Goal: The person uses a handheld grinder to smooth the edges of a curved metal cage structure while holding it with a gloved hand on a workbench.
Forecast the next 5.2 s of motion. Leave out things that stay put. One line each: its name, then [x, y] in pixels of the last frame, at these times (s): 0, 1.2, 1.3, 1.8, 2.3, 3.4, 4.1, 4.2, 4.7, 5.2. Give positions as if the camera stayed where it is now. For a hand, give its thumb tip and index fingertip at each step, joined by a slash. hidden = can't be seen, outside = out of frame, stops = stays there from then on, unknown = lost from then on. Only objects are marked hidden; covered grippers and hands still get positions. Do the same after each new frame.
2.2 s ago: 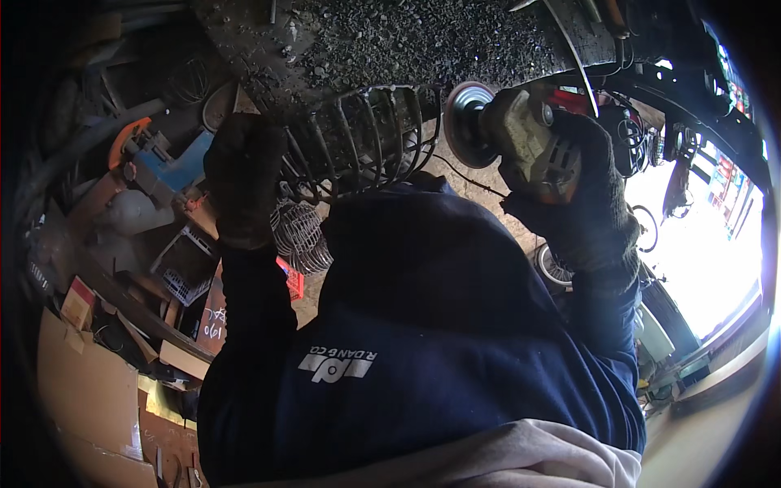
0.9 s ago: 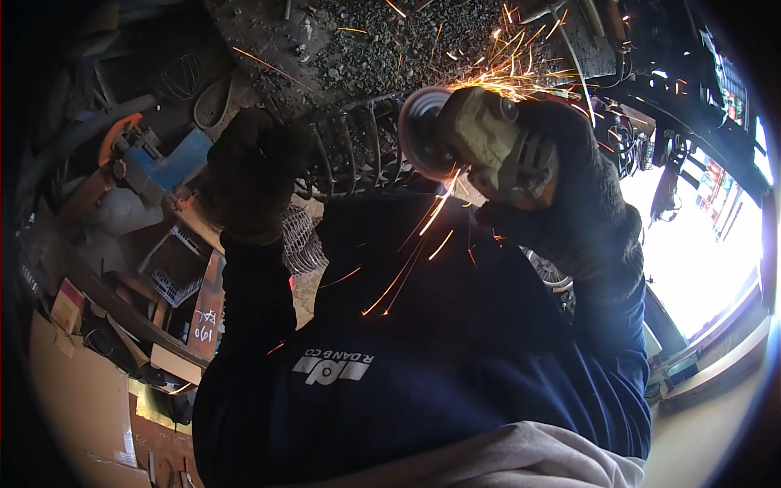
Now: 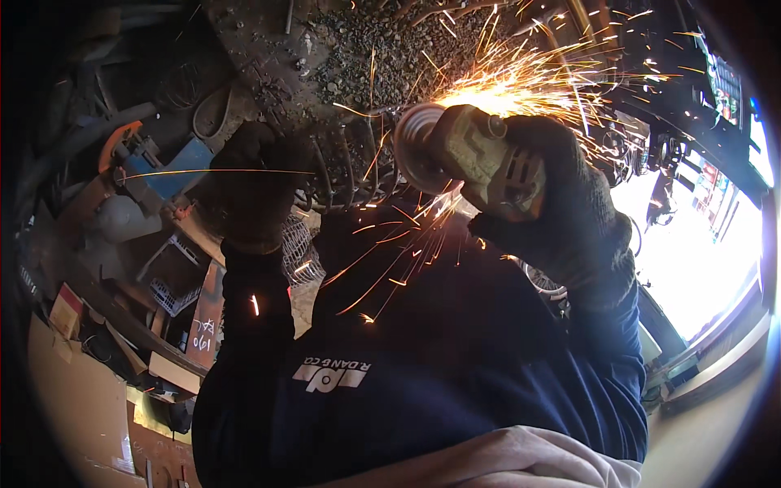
angle grinder with orange body: [482, 159] [516, 149] [510, 149] [494, 133] [519, 131] [497, 168] [498, 161] [497, 166] [501, 162] [514, 174]
left hand: [303, 140]/[282, 148] [291, 157]/[277, 148] [296, 160]/[276, 151] [294, 164]/[274, 158] [294, 169]/[277, 161] [293, 154]/[270, 152] [295, 155]/[273, 151] [290, 156]/[269, 153] [288, 159]/[267, 152] [295, 161]/[274, 156]
right hand: [485, 229]/[511, 126] [505, 208]/[542, 120] [504, 213]/[538, 118] [510, 203]/[528, 103] [517, 194]/[545, 106] [490, 218]/[530, 145] [487, 220]/[528, 139] [484, 229]/[525, 145] [493, 224]/[529, 143] [505, 225]/[542, 151]

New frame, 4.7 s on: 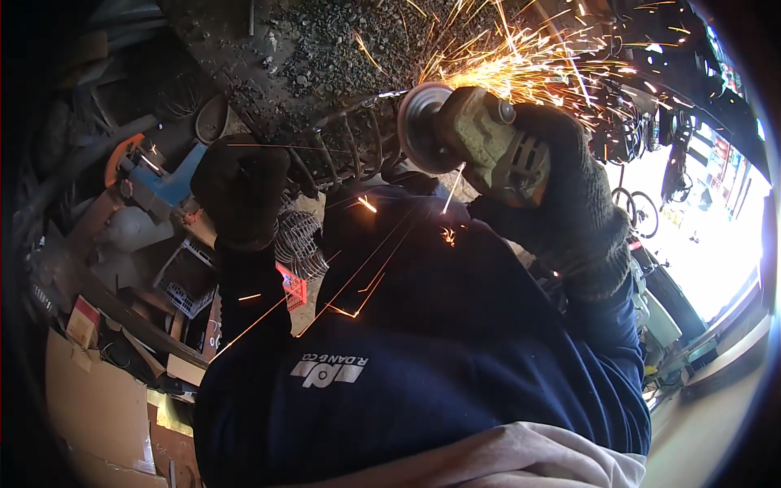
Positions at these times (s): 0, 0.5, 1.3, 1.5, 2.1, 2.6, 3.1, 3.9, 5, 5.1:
angle grinder with orange body: [489, 139] [506, 150] [486, 145] [486, 149] [511, 112] [527, 121] [486, 156] [492, 148] [474, 159] [467, 158]
right hand: [488, 206]/[517, 115] [502, 207]/[534, 123] [482, 210]/[515, 115] [489, 213]/[514, 119] [510, 179]/[537, 80] [519, 177]/[551, 92] [485, 214]/[515, 121] [487, 203]/[520, 119] [471, 220]/[506, 130] [468, 223]/[500, 129]

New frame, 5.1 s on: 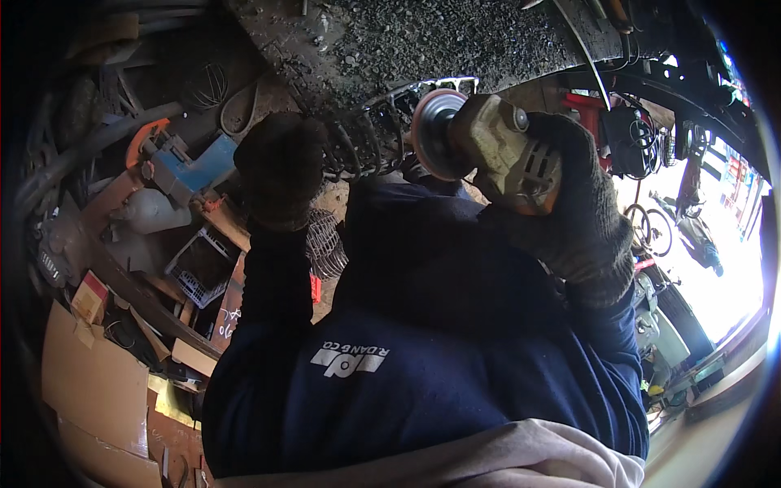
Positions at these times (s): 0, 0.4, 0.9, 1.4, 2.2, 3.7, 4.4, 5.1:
angle grinder with orange body: [503, 146] [495, 149] [491, 150] [490, 145] [497, 141] [495, 141] [515, 116] [576, 147]
left hand: [316, 127]/[305, 126] [325, 128]/[312, 127] [316, 128]/[309, 120] [314, 126]/[309, 121] [322, 131]/[309, 126] [318, 130]/[309, 127] [326, 125]/[313, 125] [319, 116]/[308, 103]
right hand: [500, 210]/[534, 120] [491, 208]/[524, 117] [486, 217]/[519, 120] [483, 210]/[521, 123] [489, 207]/[527, 117] [488, 199]/[528, 108] [507, 184]/[543, 92] [570, 168]/[594, 124]

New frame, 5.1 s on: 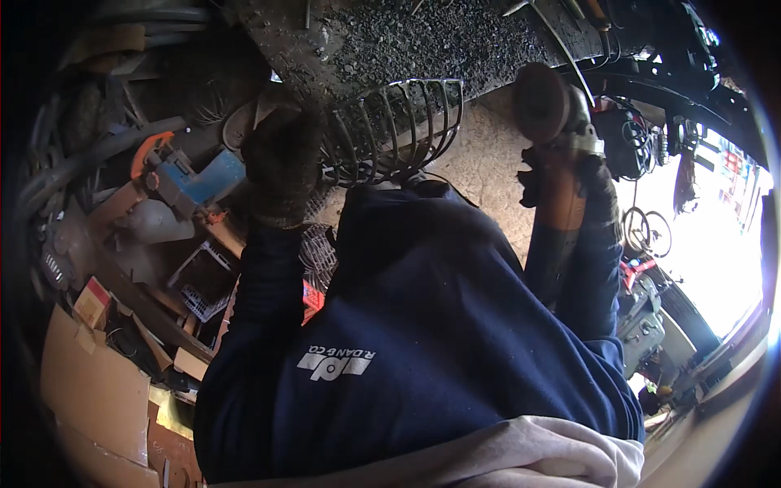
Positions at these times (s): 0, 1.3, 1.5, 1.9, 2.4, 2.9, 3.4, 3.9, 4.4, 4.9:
angle grinder with orange body: [561, 140] [508, 145] [495, 146] [500, 149] [488, 153] [499, 156] [494, 173] [503, 156] [497, 148] [507, 162]
curved metal wire cage: [384, 132] [363, 132] [357, 129] [371, 123] [373, 124] [375, 120] [347, 112] [310, 107] [329, 101] [338, 103]
left hand: [319, 123]/[309, 112] [374, 52]/[336, 48] [352, 54]/[362, 44] [396, 51]/[337, 47] [400, 58]/[357, 40] [395, 62]/[369, 41] [291, 39]/[288, 34] [248, 35]/[268, 15] [269, 31]/[313, 5] [266, 36]/[301, 16]
right hand: [555, 158]/[577, 118] [516, 193]/[536, 127] [509, 194]/[522, 126] [517, 198]/[523, 123] [516, 197]/[517, 126] [512, 201]/[520, 126] [510, 217]/[520, 145] [517, 204]/[532, 132] [520, 196]/[527, 121] [522, 214]/[532, 141]

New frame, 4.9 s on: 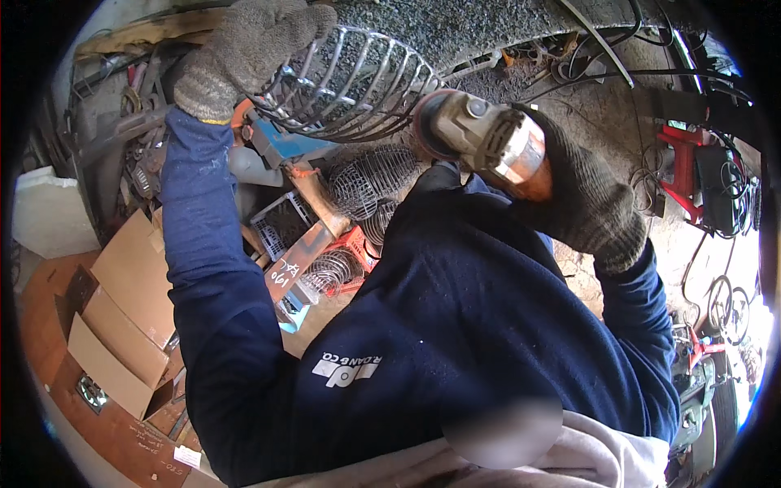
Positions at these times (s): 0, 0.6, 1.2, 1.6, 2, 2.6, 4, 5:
angle grinder with orange body: [487, 137] [510, 131] [475, 140] [450, 168] [427, 167] [427, 167] [405, 162] [392, 169]
curved metal wire cage: [345, 83] [352, 107] [375, 108] [367, 124] [376, 129] [368, 130] [366, 129] [359, 127]
left hand: [278, 38]/[302, 19] [308, 53]/[300, 59] [327, 88]/[324, 84] [322, 89]/[325, 91] [337, 92]/[337, 92] [339, 97]/[334, 95] [337, 96]/[332, 98] [343, 89]/[337, 89]
right hand: [512, 203]/[518, 112] [516, 223]/[532, 130] [460, 227]/[491, 139] [420, 231]/[446, 171] [393, 232]/[426, 177] [391, 241]/[420, 178] [376, 231]/[420, 162] [366, 229]/[404, 168]

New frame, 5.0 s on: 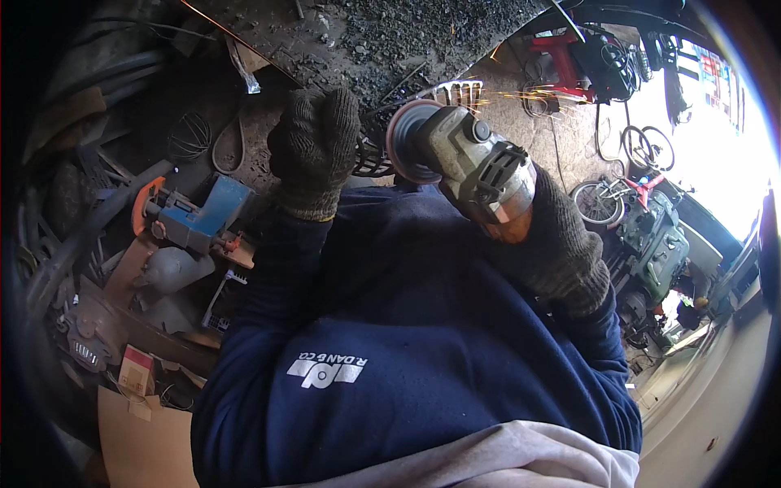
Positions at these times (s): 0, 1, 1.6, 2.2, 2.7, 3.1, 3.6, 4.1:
angle grinder with orange body: [473, 163] [475, 154] [483, 157] [484, 154] [479, 152] [493, 161] [477, 147] [500, 135]
left hand: [346, 98]/[329, 102] [342, 104]/[327, 103] [340, 105]/[327, 104] [317, 106]/[312, 103] [345, 102]/[326, 104] [346, 101]/[324, 106] [341, 99]/[330, 101] [354, 100]/[329, 96]
right hand: [473, 233]/[486, 159] [471, 229]/[491, 153] [477, 235]/[494, 152] [476, 238]/[500, 146] [481, 228]/[503, 149] [495, 221]/[505, 158] [484, 234]/[498, 145] [501, 216]/[523, 134]

